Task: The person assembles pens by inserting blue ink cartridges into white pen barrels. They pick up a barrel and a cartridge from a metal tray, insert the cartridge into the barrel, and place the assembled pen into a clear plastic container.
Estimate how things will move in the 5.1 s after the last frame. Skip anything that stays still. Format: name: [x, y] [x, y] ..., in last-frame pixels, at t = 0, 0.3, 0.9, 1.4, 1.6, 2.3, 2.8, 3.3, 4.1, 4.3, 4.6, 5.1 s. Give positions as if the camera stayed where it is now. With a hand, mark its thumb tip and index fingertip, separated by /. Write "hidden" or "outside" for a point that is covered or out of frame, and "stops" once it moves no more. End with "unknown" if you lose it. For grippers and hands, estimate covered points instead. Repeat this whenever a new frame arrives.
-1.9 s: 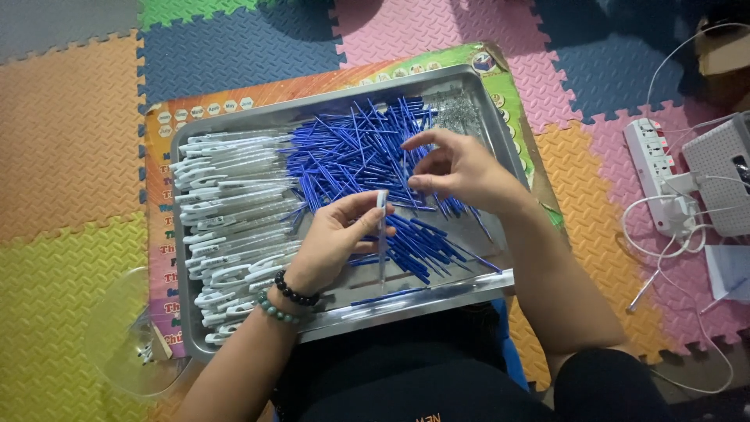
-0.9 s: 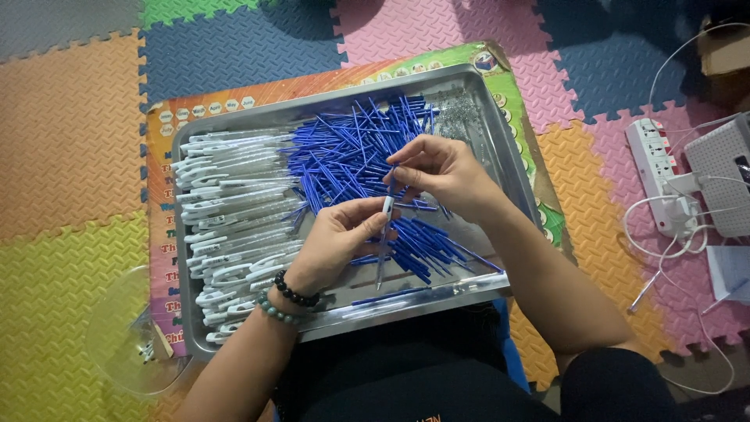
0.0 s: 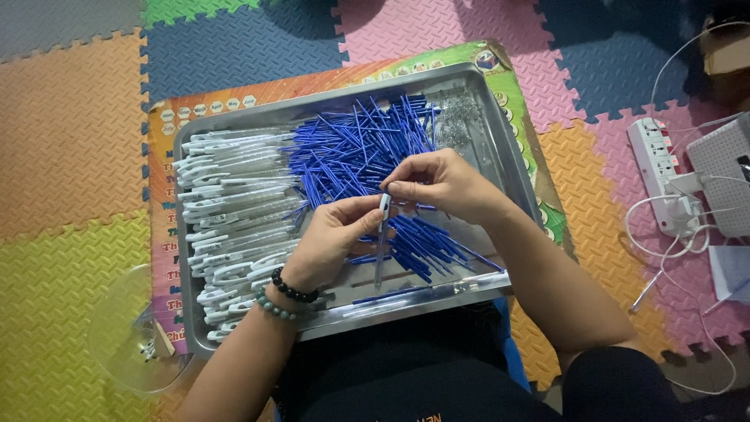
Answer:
white and clear pen barrel: [381, 239] [381, 240] [378, 239] [68, 281] [84, 322] hidden hidden hidden hidden hidden hidden hidden
white and clear pen barrel: hidden hidden hidden hidden hidden hidden hidden [349, 219] [373, 230] [365, 227] [364, 229] [383, 241]
thick blue pen insert: [386, 202] [386, 202] [383, 200] [6, 251] [45, 295] hidden hidden hidden hidden hidden hidden hidden
left hand: [383, 213]/[392, 197] [384, 215]/[393, 198] [382, 210]/[389, 194] [21, 260]/outside [64, 301]/[28, 291] [87, 262]/[75, 254] [222, 231]/[214, 225] [351, 199]/[346, 178] [385, 222]/[383, 193] [373, 214]/[370, 177] [369, 214]/[364, 171] [391, 232]/[388, 193]
right hand: [384, 192]/[381, 189] [386, 194]/[386, 191] [393, 186]/[384, 180] [427, 197]/[430, 198] [426, 199]/[432, 199] [426, 184]/[429, 186] [431, 179]/[425, 171] [411, 166]/[413, 155] [382, 198]/[385, 196] [403, 169]/[402, 163] [409, 179]/[405, 165] [402, 159]/[403, 135]

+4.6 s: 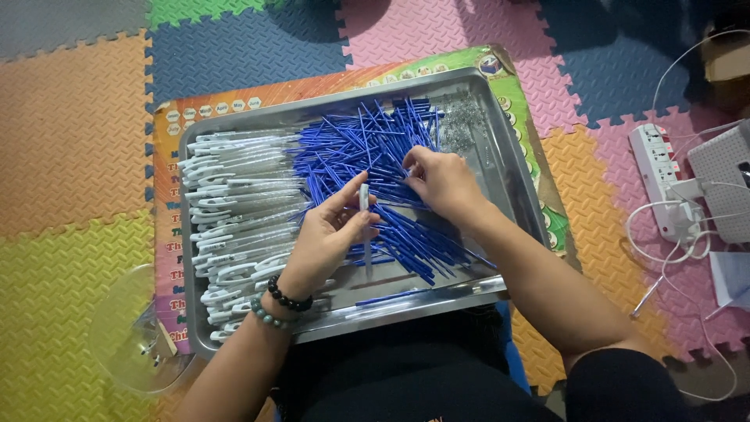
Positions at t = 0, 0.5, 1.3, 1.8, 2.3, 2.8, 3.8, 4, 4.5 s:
white and clear pen barrel: [366, 230] [384, 242] [385, 243] [379, 233] stops
thin blue ink cartridge: hidden [408, 151] [389, 221] hidden hidden hidden hidden hidden hidden
left hand: [370, 215]/[366, 173] [392, 233]/[390, 194] [392, 240]/[393, 201] [379, 227]/[378, 181] [379, 227]/[378, 183] [381, 225]/[379, 182] [386, 229]/[388, 194] [384, 228]/[386, 193] [379, 221]/[380, 191]
right hand: [410, 181]/[407, 167] [403, 160]/[405, 137] [391, 181]/[382, 162] [464, 154]/[463, 150] [458, 187]/[460, 184] [450, 183]/[450, 178] [386, 184]/[391, 171] [381, 188]/[388, 175] [407, 155]/[413, 146]

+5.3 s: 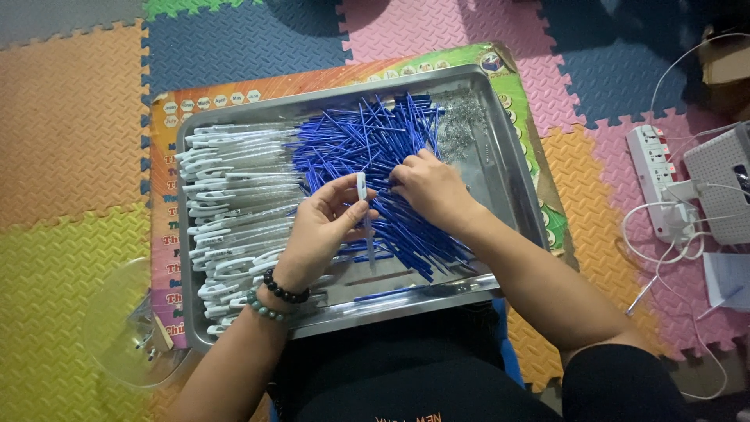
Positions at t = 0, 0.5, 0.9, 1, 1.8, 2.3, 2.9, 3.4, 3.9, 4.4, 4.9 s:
white and clear pen barrel: [367, 219] [377, 232] [378, 235] [378, 235] [380, 238] [382, 237] [390, 241] [373, 229] [372, 234] stops
thick blue pen insert: hidden [395, 159] [388, 171] [389, 174] [394, 181] [394, 178] [391, 186] [383, 194] stops
left hand: [365, 204]/[362, 176] [379, 219]/[381, 189] [383, 224]/[386, 189] [384, 225]/[387, 191] [385, 227]/[391, 195] [388, 228]/[393, 194] [391, 228]/[398, 202] [378, 219]/[384, 191] [378, 217]/[386, 193] stops
right hand: [396, 191]/[399, 182] [392, 170]/[392, 124] [387, 177]/[384, 143] [388, 170]/[384, 146] [397, 164]/[386, 159] [396, 163]/[383, 158] [392, 168]/[381, 166] [388, 179]/[380, 171] [386, 183]/[381, 183] [388, 185]/[380, 184] [384, 182]/[384, 190]

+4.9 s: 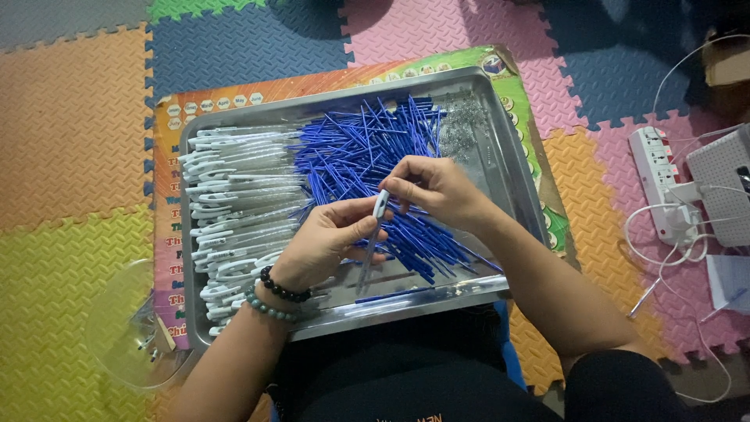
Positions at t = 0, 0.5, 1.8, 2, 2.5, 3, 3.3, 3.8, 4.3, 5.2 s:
white and clear pen barrel: [371, 239] [351, 230] hidden hidden hidden hidden hidden hidden hidden hidden
white and clear pen barrel: hidden hidden hidden hidden [344, 194] [375, 205] [388, 226] [384, 228] [376, 223] [385, 238]
thick blue pen insert: [382, 200] [348, 189] hidden hidden hidden hidden hidden hidden hidden hidden
left hand: [379, 220]/[388, 197] [349, 210]/[342, 159] [236, 237]/[251, 221] [235, 242]/[255, 226] [323, 220]/[350, 190] [373, 187]/[369, 167] [390, 213]/[392, 187] [389, 219]/[391, 188] [376, 207]/[377, 174] [391, 223]/[397, 191]
right hand: [384, 184]/[384, 192] [420, 145]/[414, 137] [447, 175]/[441, 163] [444, 169]/[435, 156] [421, 156]/[419, 140] [397, 181]/[392, 169] [397, 173]/[399, 155] [391, 187]/[391, 180] [413, 182]/[406, 162] [420, 148]/[426, 117]

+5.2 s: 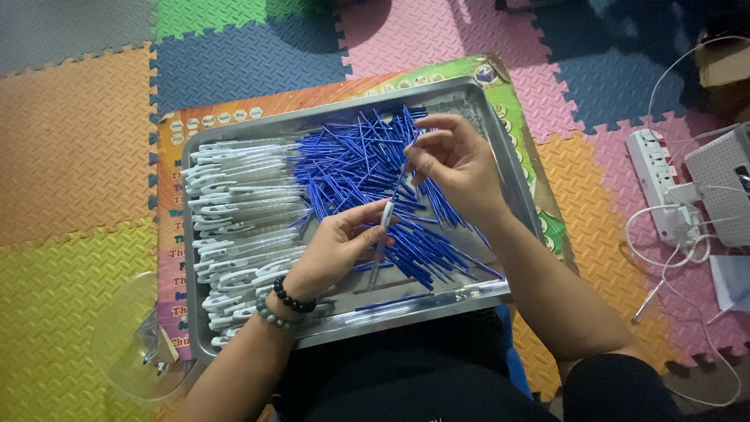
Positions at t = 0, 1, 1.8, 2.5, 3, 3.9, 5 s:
white and clear pen barrel: [381, 244] [371, 233] [368, 225] [378, 243] [378, 245] [378, 247] [350, 234]
thick blue pen insert: hidden hidden [406, 178] [393, 186] [390, 198] [385, 208] [348, 194]
left hand: [385, 230]/[392, 198] [371, 218]/[371, 183] [366, 211]/[367, 181] [383, 229]/[390, 199] [384, 230]/[392, 202] [381, 225]/[390, 203] [349, 218]/[343, 169]
right hand: [411, 156]/[416, 125] [415, 186]/[420, 183] [398, 189]/[394, 173] [400, 170]/[394, 159] [393, 185]/[394, 173] [381, 195]/[380, 196] [406, 161]/[401, 151]

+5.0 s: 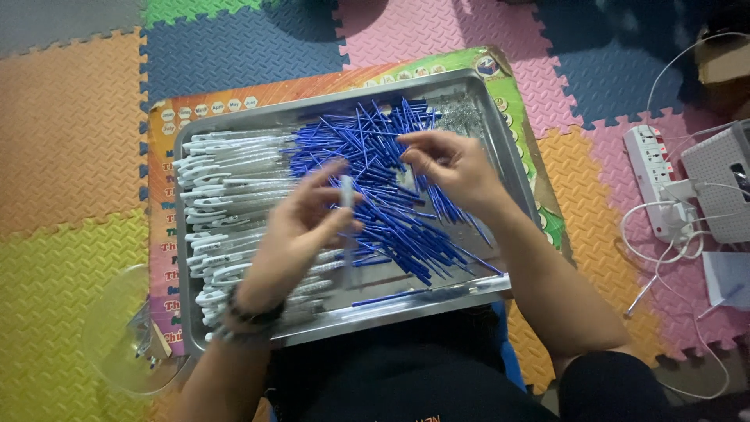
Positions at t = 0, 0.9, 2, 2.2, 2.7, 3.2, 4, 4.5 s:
white and clear pen barrel: hidden hidden [332, 194] [346, 212] [376, 225] [366, 224] [357, 219] [376, 236]
thin blue ink cartridge: hidden hidden hidden hidden hidden hidden [415, 176] [426, 139]
left hand: [348, 212]/[341, 161] [59, 231]/[47, 222] [311, 204]/[329, 184] [354, 218]/[336, 183] [386, 221]/[382, 198] [378, 219]/[374, 194] [360, 208]/[358, 178] [385, 230]/[384, 196]
right hand: [406, 154]/[401, 143] [443, 184]/[451, 183] [428, 163]/[424, 160] [420, 161]/[417, 150] [385, 182]/[391, 167] [384, 188]/[381, 184] [412, 178]/[393, 169] [424, 140]/[420, 130]

